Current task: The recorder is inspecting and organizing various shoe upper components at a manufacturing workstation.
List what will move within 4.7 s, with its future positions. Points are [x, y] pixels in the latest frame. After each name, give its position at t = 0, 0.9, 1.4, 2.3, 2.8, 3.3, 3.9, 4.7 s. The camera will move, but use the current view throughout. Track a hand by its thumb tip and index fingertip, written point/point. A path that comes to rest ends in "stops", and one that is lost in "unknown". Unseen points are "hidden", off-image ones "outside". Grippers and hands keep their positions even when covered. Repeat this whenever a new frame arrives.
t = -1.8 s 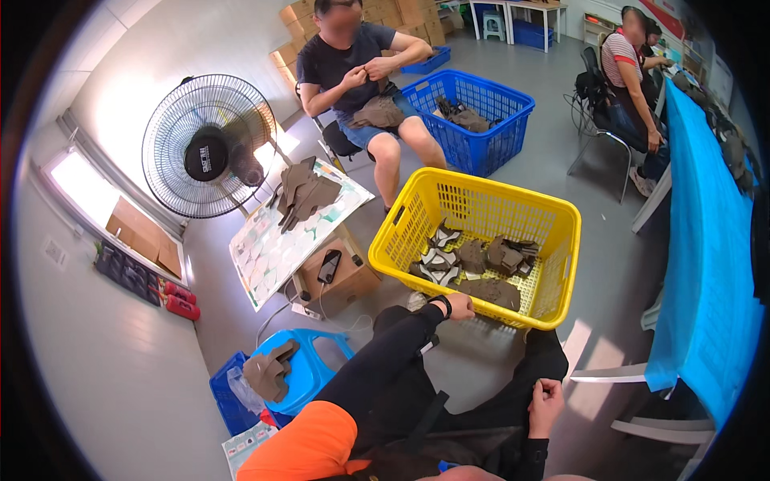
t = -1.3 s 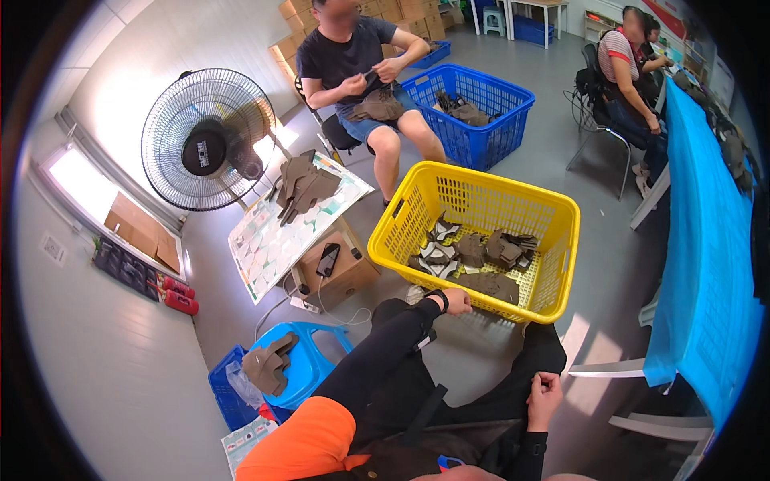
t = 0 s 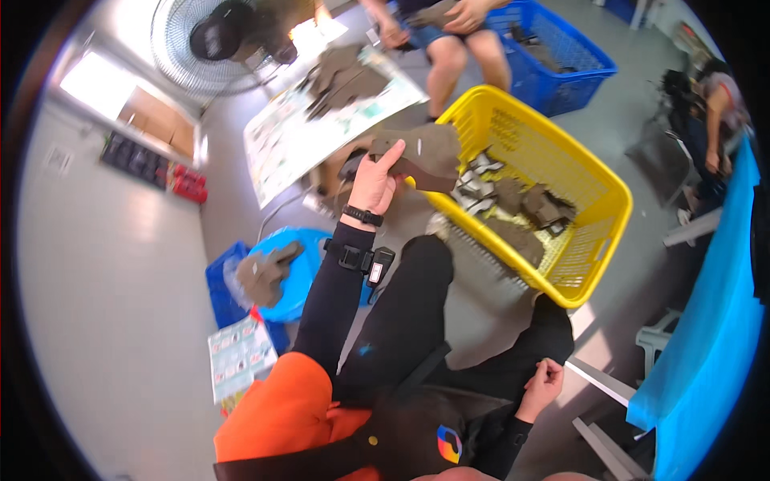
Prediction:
brown shoe upper piece with strap: [421, 154] [265, 282] [266, 271] hidden hidden hidden [284, 281] [284, 281]
brown shoe upper piece with strap: hidden hidden hidden [523, 253] [524, 251] [543, 321] [494, 371] [495, 377]
left hand: [392, 142]/[393, 130] [256, 279]/[269, 261] [269, 276]/[268, 237] [510, 251]/[522, 237] [527, 243]/[527, 238] [534, 278]/[552, 261] [518, 347]/[512, 340] [522, 354]/[516, 355]
right hand: [545, 362]/[545, 362] [556, 352]/[556, 350] [545, 357]/[546, 358] [520, 388]/[529, 386] [521, 387]/[532, 386] [562, 386]/[568, 379] [508, 379]/[509, 378] [527, 367]/[531, 363]

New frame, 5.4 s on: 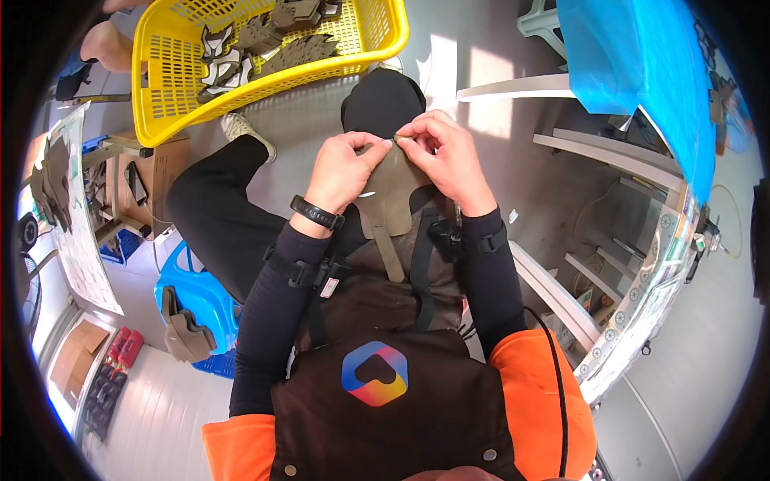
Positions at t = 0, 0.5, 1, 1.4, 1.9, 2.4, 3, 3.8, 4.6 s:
right hand: [406, 143]/[406, 134] [406, 144]/[407, 136] [407, 142]/[409, 134] [410, 140]/[410, 132] [409, 139]/[410, 133] [408, 139]/[410, 131] [409, 141]/[411, 133] [408, 174]/[411, 166] [409, 170]/[413, 161]

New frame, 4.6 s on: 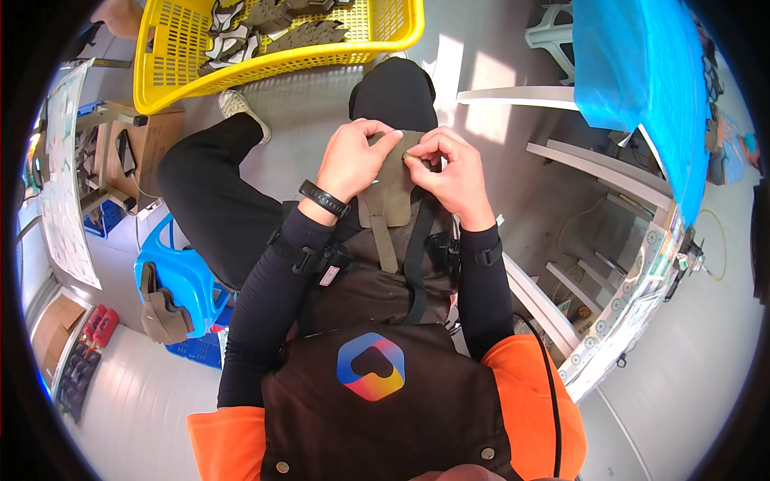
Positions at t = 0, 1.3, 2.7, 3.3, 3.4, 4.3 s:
left hand: [395, 135]/[388, 135] [395, 132]/[388, 132] [395, 134]/[391, 137] [398, 134]/[392, 136] [397, 134]/[391, 135] [389, 118]/[382, 119]
right hand: [412, 161]/[417, 153] [411, 156]/[418, 148] [414, 136]/[418, 128] [413, 162]/[416, 153] [412, 168]/[415, 159] [419, 190]/[419, 181]

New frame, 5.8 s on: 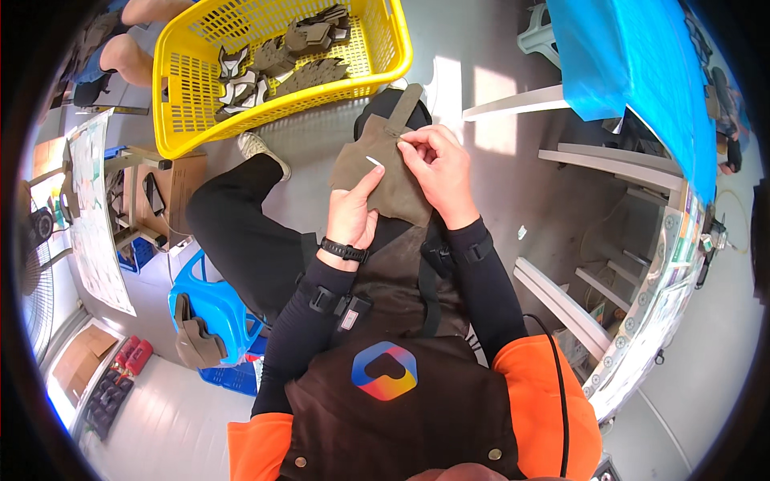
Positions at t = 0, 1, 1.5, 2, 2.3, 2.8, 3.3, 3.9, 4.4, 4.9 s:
left hand: [378, 168]/[375, 151] [381, 168]/[378, 154] [381, 169]/[379, 156] [386, 189]/[387, 181] [389, 188]/[387, 183] [391, 191]/[389, 207] [394, 186]/[388, 205] [393, 184]/[381, 209] [395, 186]/[396, 195] [395, 186]/[397, 185]
right hand: [406, 146]/[408, 141] [412, 149]/[413, 144] [405, 195]/[407, 186] [406, 202]/[409, 193] [404, 210]/[405, 202] [404, 217]/[407, 210] [407, 209]/[410, 202] [408, 209]/[411, 200] [412, 195]/[417, 188] [411, 188]/[414, 181]

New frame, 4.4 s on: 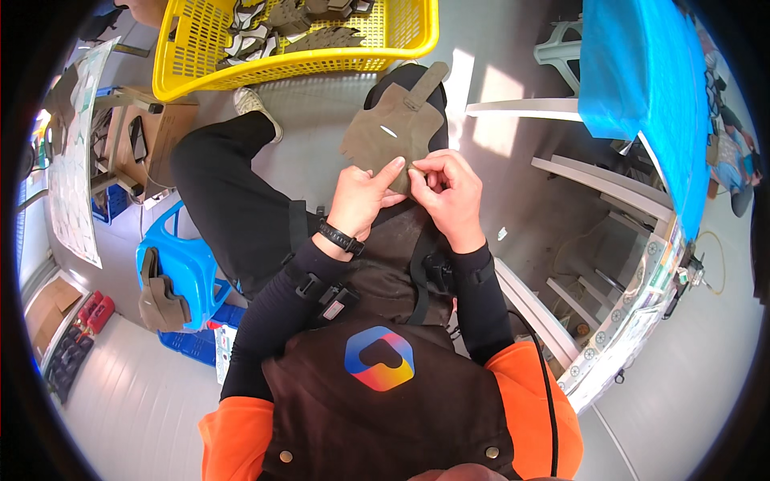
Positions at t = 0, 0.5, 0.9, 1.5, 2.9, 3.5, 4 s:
brown shoe upper piece with strap: [393, 133] [392, 133] [392, 125] [110, 306] hidden hidden hidden
brown shoe upper piece with strap: hidden hidden hidden hidden [292, 59] [280, 61] [358, 151]
left hand: [399, 162]/[396, 171] [399, 162]/[400, 162] [397, 148]/[397, 136] [114, 295]/[119, 281] [272, 67]/[289, 60] [270, 64]/[281, 58] [324, 142]/[348, 117]
right hand: [415, 174]/[422, 167] [415, 166]/[420, 160] [449, 141]/[457, 135] [437, 122]/[438, 117] [444, 176]/[453, 162] [429, 165]/[438, 151] [432, 139]/[424, 126]

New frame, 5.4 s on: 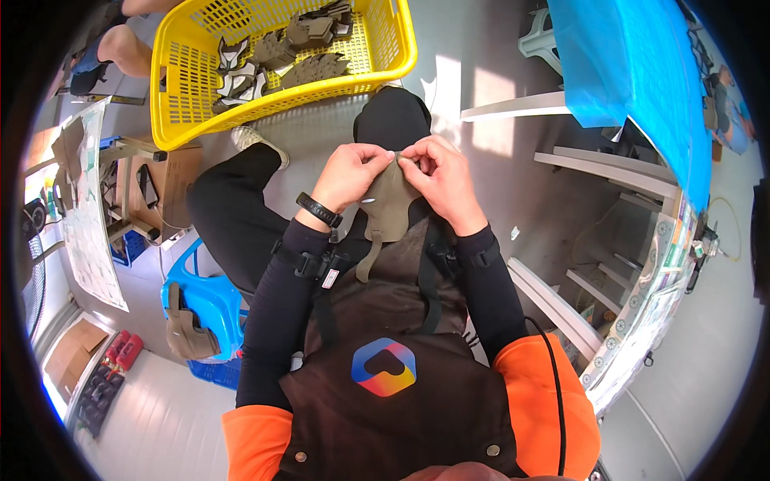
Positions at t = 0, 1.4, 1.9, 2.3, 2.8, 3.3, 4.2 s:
brown shoe upper piece with strap: [389, 202] [391, 200] [390, 202] [392, 200] [401, 187] [402, 186] [376, 165]
left hand: [391, 154]/[393, 160] [397, 152]/[393, 161] [395, 154]/[393, 163] [397, 152]/[395, 160] [399, 152]/[393, 160] [401, 150]/[397, 158] [363, 158]/[378, 148]
right hand: [407, 162]/[412, 154] [406, 176]/[411, 168] [406, 191]/[409, 182] [414, 164]/[419, 156] [398, 223]/[399, 217] [400, 224]/[402, 218] [417, 151]/[419, 145]

